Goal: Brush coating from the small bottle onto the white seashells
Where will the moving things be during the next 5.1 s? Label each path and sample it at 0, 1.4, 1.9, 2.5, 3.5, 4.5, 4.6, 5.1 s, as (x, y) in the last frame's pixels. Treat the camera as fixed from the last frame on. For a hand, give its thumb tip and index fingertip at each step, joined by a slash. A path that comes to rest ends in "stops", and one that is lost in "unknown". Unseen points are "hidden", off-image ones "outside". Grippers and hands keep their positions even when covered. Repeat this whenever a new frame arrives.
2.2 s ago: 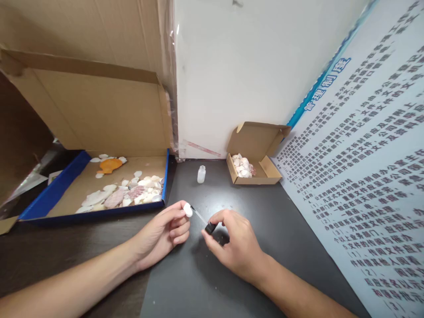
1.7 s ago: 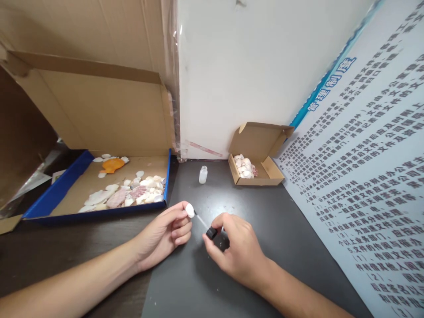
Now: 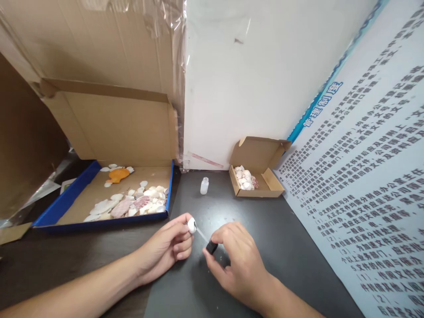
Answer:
black bottle cap with brush: (210, 246) (212, 243) (214, 242) (214, 244) (216, 234) (217, 238) stops
left hand: (192, 228)/(187, 230) (194, 229)/(189, 232) (194, 230)/(189, 232) (195, 230)/(189, 232) (196, 231)/(190, 233) (198, 233)/(192, 237) stops
right hand: (210, 246)/(212, 247) (212, 244)/(216, 247) (212, 244)/(217, 244) stops

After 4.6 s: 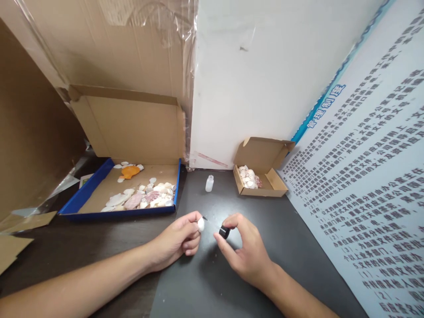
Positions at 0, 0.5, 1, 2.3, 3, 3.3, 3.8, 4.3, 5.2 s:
small white seashell: (201, 224) (202, 222) (199, 216) (200, 212) (198, 209) (200, 213) (201, 215) (200, 215) (198, 218)
left hand: (204, 226)/(197, 229) (205, 225)/(198, 225) (199, 219)/(196, 220) (200, 216)/(194, 218) (199, 213)/(193, 216) (201, 215)/(192, 219) (202, 216)/(192, 222) (201, 217)/(193, 222) (199, 219)/(197, 222)
right hand: (219, 235)/(224, 234) (217, 233)/(223, 234) (219, 231)/(224, 230) (218, 232)/(224, 230) (217, 232)/(223, 230) (220, 234)/(227, 230) (220, 234)/(226, 230) (223, 231)/(229, 228) (221, 230)/(221, 232)

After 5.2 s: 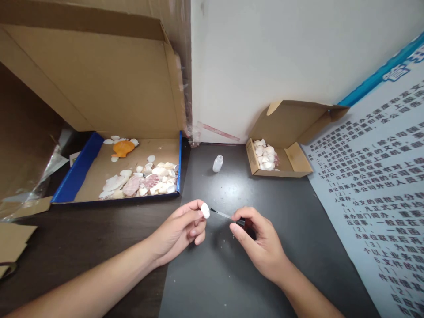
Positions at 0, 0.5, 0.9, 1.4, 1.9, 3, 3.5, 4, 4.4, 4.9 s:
small white seashell: (205, 210) (206, 212) (206, 215) (207, 217) (209, 219) (212, 225) (214, 225) stops
black bottle cap with brush: (237, 221) (239, 221) (234, 232) (237, 227) (237, 222) (241, 225) (243, 222) stops
left hand: (207, 212)/(205, 216) (207, 214)/(203, 217) (207, 219)/(205, 219) (207, 223)/(205, 223) (211, 223)/(207, 226) (217, 226)/(210, 232) (218, 224)/(212, 233) (218, 227)/(212, 236) stops
right hand: (233, 225)/(233, 226) (236, 225)/(233, 226) (232, 235)/(228, 235) (235, 232)/(233, 230) (235, 228)/(239, 223) (239, 229)/(241, 222) stops

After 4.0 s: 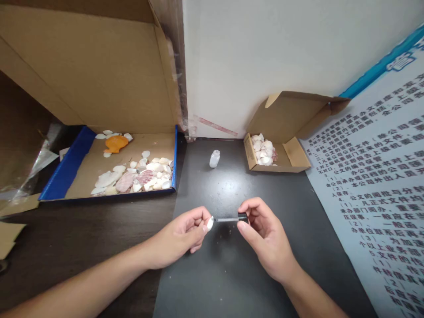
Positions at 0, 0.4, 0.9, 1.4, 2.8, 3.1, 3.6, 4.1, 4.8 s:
left hand: (214, 223)/(207, 232) (213, 223)/(208, 232) (213, 225)/(208, 232) (213, 224)/(206, 233) (206, 231)/(200, 228) (206, 229)/(201, 229) (201, 231)/(199, 229) (205, 231)/(200, 228) (206, 231)/(201, 228)
right hand: (237, 221)/(238, 217) (235, 224)/(237, 217) (236, 222)/(238, 216) (234, 223)/(236, 218) (233, 227)/(236, 221) (234, 229)/(238, 224) stops

